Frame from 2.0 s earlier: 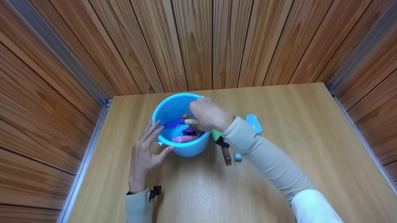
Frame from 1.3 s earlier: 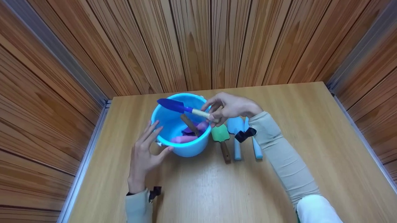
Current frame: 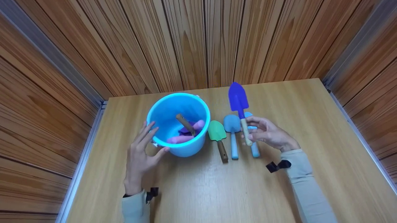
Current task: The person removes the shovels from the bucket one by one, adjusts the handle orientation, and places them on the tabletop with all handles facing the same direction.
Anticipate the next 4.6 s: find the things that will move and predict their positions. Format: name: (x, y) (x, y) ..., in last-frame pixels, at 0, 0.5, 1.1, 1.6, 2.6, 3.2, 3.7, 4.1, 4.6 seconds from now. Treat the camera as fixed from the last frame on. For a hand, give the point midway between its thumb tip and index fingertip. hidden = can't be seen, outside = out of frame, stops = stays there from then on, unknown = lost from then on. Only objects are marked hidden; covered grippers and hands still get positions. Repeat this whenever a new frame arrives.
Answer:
dark blue shovel with pale wooden handle: (241, 114) (257, 118) (268, 125) (269, 129) (268, 132) (267, 133) (267, 133) (267, 133) hidden
right hand: (248, 130) (262, 133) (270, 137) (274, 138) (274, 140) (274, 140) (275, 137) (258, 120) (211, 105)

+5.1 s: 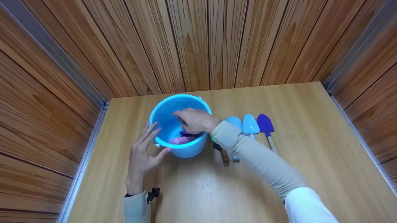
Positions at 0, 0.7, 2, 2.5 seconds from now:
yellow shovel with brown wooden handle: hidden hidden (194, 127) (208, 119)
right hand: (179, 123) (181, 130) (191, 119) (209, 122)

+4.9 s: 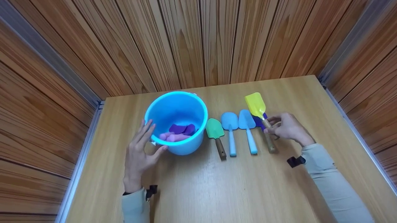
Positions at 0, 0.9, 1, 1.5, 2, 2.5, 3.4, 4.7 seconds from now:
yellow shovel with brown wooden handle: (263, 118) (280, 128) stops
right hand: (268, 127) (284, 135) (285, 136) (287, 135) (285, 136) (287, 136) (211, 116) (185, 133)

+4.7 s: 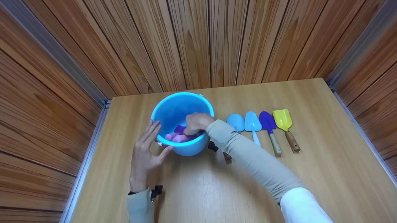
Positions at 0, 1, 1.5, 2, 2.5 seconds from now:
purple shovel with pink handle: (187, 138) (189, 134) (191, 128) (197, 124) (209, 122)
right hand: (191, 134) (188, 130) (190, 126) (196, 123) (212, 119)

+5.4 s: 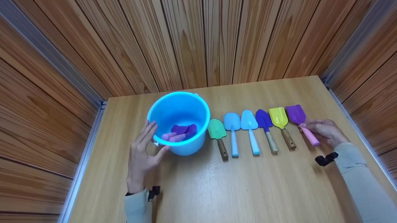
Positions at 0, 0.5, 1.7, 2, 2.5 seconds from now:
right hand: (303, 124) (306, 125) (289, 110) (266, 100) (224, 90)

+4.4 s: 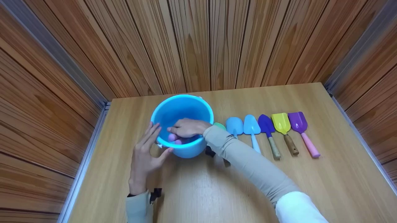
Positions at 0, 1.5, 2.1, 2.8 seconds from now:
purple shovel with pink handle: (176, 135) (187, 126) (181, 124) (201, 116)
right hand: (175, 136) (188, 128) (193, 129) (212, 127)

